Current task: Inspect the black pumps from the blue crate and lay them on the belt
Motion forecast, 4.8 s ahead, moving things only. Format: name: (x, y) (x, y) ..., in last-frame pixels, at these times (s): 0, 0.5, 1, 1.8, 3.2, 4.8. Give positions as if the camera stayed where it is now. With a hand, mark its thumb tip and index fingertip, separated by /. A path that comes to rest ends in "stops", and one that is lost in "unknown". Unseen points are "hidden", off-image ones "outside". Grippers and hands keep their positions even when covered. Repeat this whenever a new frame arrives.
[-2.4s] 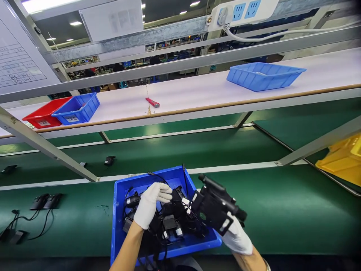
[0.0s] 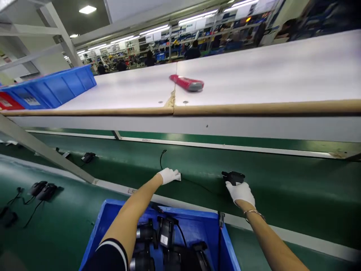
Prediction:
left hand: (178, 182)/(179, 177) (90, 229)/(98, 222) outside outside outside unknown
right hand: (228, 180)/(235, 183) (187, 215)/(184, 210) (121, 267)/(126, 256) (144, 252)/(151, 244) (110, 237)/(118, 230) unknown

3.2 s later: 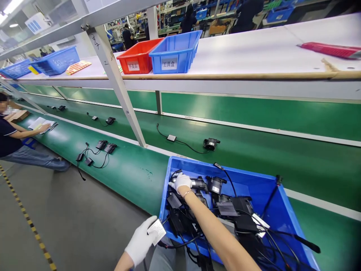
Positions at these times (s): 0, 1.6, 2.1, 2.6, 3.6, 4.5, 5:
black pump with cable: (177, 178) (306, 191) (358, 227) (315, 234) outside outside outside
left hand: (156, 234)/(157, 218) (287, 169)/outside unknown

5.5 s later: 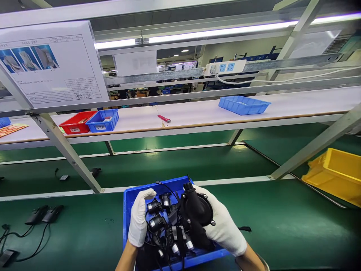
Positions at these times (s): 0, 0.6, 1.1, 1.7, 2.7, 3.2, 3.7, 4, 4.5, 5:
black pump with cable: (197, 209) (200, 208) (212, 199) (178, 200) (272, 146) (180, 158) (166, 165) (160, 169) stops
left hand: (141, 198)/(152, 193) (141, 199)/(150, 195) (147, 197)/(156, 195) (166, 195)/(174, 193) (154, 206)/(175, 250) (144, 166)/(143, 166) (137, 171)/(135, 169) (125, 195)/(127, 195) (130, 249)/(138, 252) (145, 201)/(152, 205)
right hand: (189, 213)/(185, 189) (190, 212)/(186, 188) (196, 198)/(189, 192) (186, 201)/(182, 188) (263, 150)/(257, 143) (177, 158)/(179, 160) unknown

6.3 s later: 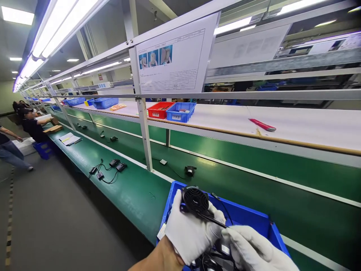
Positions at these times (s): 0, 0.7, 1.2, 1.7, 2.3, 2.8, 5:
black pump with cable: (195, 202) (202, 211) (210, 218) (213, 223) (218, 220) (230, 237) (237, 219)
left hand: (182, 190)/(201, 196) (183, 190)/(218, 201) (193, 199)/(216, 203) (195, 202)/(214, 204) (210, 215)/(213, 201) outside/(201, 196) (202, 215)/(208, 212)

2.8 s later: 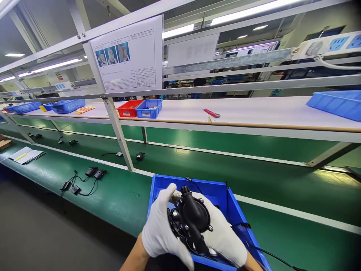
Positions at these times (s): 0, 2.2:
black pump with cable: (194, 215) (200, 199)
left hand: outside/(172, 186) (175, 203)/(180, 198)
right hand: (185, 224)/(179, 195) (204, 200)/(191, 200)

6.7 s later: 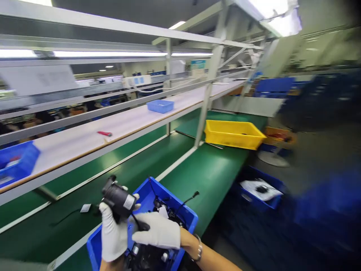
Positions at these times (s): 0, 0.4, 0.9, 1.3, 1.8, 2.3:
black pump with cable: (118, 199) (103, 209) (120, 236) (121, 244) (134, 246) (141, 253)
left hand: (105, 201)/(118, 188) (87, 211)/(107, 198) (105, 226)/(124, 223) (98, 235)/(132, 221) (152, 259)/(127, 230) outside/(111, 241)
right hand: (132, 243)/(129, 219) (138, 250)/(134, 236) (142, 253)/(155, 261) unknown

